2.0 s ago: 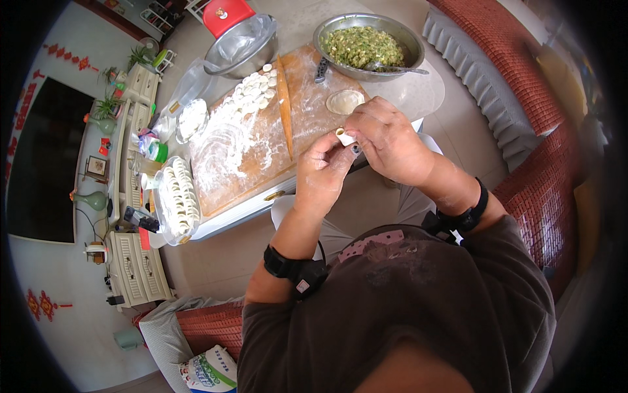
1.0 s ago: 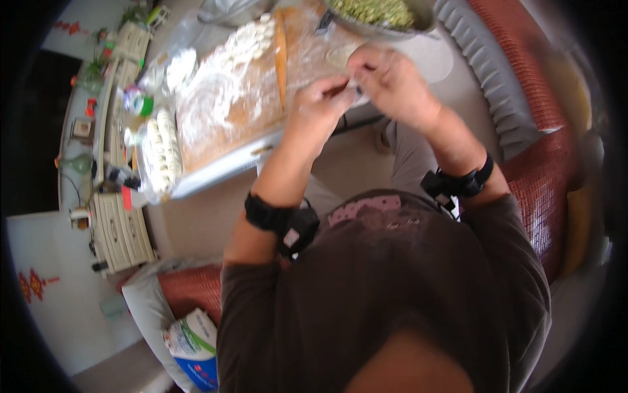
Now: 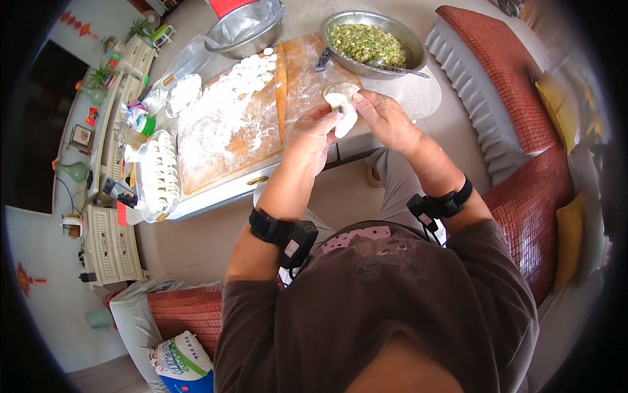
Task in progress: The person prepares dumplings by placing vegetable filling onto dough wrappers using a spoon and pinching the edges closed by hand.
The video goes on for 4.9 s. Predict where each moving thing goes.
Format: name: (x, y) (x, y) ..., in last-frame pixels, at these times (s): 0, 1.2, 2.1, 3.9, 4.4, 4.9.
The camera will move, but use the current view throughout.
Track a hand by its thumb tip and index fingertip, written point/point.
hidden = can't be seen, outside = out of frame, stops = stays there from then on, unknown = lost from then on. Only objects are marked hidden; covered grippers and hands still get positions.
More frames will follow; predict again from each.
folded white dumpling: (342, 112) (317, 60) (335, 74) hidden (437, 102) (370, 88)
left hand: (339, 109)/(342, 104) (300, 62)/(305, 60) (305, 45)/(314, 40) (462, 219)/(461, 217) (444, 88)/(454, 84) (350, 75)/(359, 65)
right hand: (355, 102)/(355, 107) (255, 161)/(217, 131) (386, 89)/(408, 36) (462, 68)/(473, 41) (473, 77)/(481, 56) (434, 99)/(422, 88)

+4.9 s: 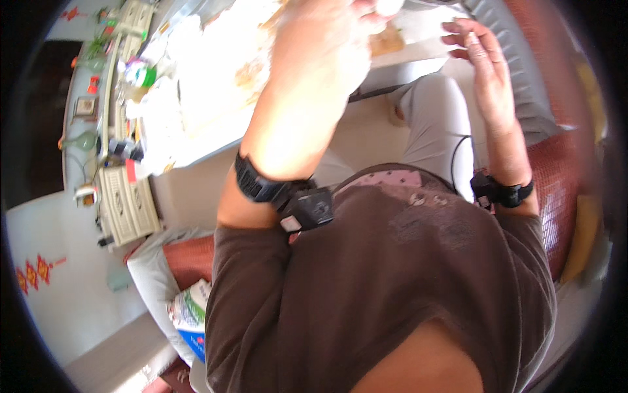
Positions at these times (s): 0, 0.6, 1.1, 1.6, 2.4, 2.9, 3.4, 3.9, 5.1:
folded white dumpling: (389, 7) (349, 8) outside (345, 23) (337, 29) (345, 33) (337, 24) (334, 21) (210, 72)
left hand: outside (343, 2)/(339, 1) outside (342, 25)/(336, 13) (322, 25)/(333, 17) (329, 26)/(336, 23) (310, 23)/(318, 22) (307, 22)/(315, 20) (211, 79)/(203, 66)

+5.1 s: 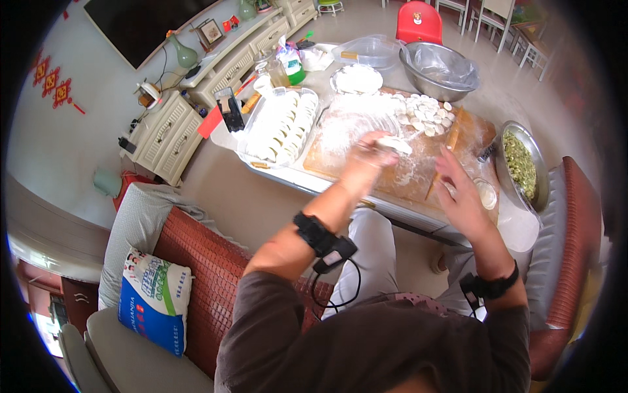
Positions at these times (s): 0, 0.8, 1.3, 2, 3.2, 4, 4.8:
folded white dumpling: (394, 145) (276, 95) (276, 96) hidden hidden hidden hidden
white paper tissue: hidden hidden hidden hidden hidden (485, 102) (425, 284)
left hand: (393, 153)/(391, 134) (268, 104)/(266, 99) (267, 101)/(268, 95) (240, 59)/(269, 50) (285, 49)/(284, 51) (437, 91)/(464, 101) (492, 247)/(557, 170)
right hand: (444, 185)/(447, 151) (472, 212)/(469, 193) (467, 208)/(464, 193) (491, 239)/(491, 216) (456, 158)/(450, 147) (483, 133)/(480, 103) (423, 330)/(414, 333)

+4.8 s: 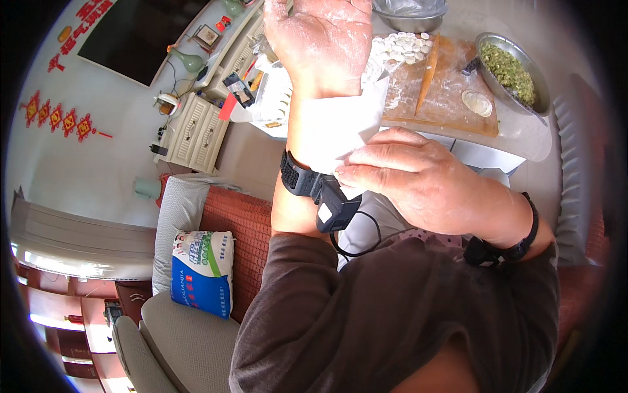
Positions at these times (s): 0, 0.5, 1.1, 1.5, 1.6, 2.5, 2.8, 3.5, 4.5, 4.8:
white paper tissue: (339, 128) (356, 132) (379, 148) (368, 152) (378, 142) (399, 149) (381, 163) (341, 186) (440, 83) (476, 79)
left hand: (302, 56)/outside (320, 14)/outside outside outside (267, 5)/outside (204, 27)/outside (221, 106)/(231, 44) (250, 110)/(276, 68) (399, 40)/(432, 48) (473, 62)/(467, 48)
right hand: (371, 184)/(349, 175) (394, 191)/(371, 172) (413, 210)/(389, 187) (406, 202)/(390, 186) (411, 182)/(395, 172) (424, 172)/(409, 172) (416, 178)/(397, 173) (363, 239)/(343, 226) (485, 65)/(480, 56) (547, 51)/(531, 46)

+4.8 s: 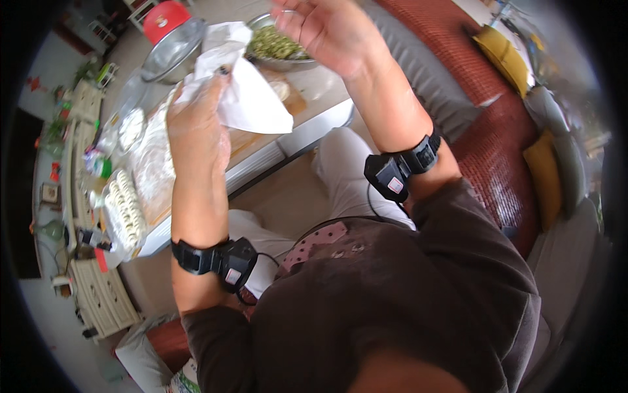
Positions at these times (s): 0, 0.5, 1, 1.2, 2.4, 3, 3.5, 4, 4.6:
white paper tissue: (240, 86) (430, 136) (418, 172) (392, 145) (249, 127) (230, 131) (120, 162) (111, 135) (111, 135)
left hand: (225, 75)/(217, 63) (392, 141)/(410, 127) (391, 179)/(416, 165) (380, 156)/(389, 135) (236, 127)/(238, 119) (220, 147)/(222, 145) (112, 166)/(114, 165) (111, 140)/(107, 143) (159, 81)/(149, 59)
right hand: outside/(284, 1) outside outside outside (254, 119)/(248, 108) (240, 121)/(243, 122) (327, 98)/(321, 101) (227, 129)/(234, 139) (185, 181)/(195, 194)

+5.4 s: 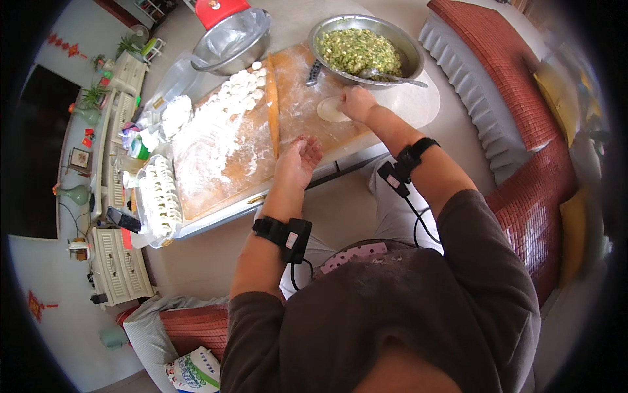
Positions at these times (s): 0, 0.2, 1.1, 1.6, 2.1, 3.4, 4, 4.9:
round dough wrapper: (333, 109) (332, 109) (312, 110) (317, 111) (322, 113) (322, 70) (321, 68) (327, 77)
metal spoon: (394, 78) (394, 78) (394, 78) (385, 75) (371, 74) (373, 54) (353, 75) (379, 75)
left hand: (300, 143)/(302, 136) (301, 140)/(303, 133) (305, 109)/(311, 104) (303, 108)/(314, 102) (308, 108)/(319, 103) (293, 66)/(319, 61) (289, 62)/(320, 61) (308, 73)/(323, 69)
right hand: (338, 105)/(344, 102) (342, 100)/(343, 99) (345, 99)/(342, 88) (409, 83)/(402, 75) (376, 79)/(376, 82) (404, 64)/(401, 66) (397, 103)/(383, 85) (400, 91)/(395, 80)

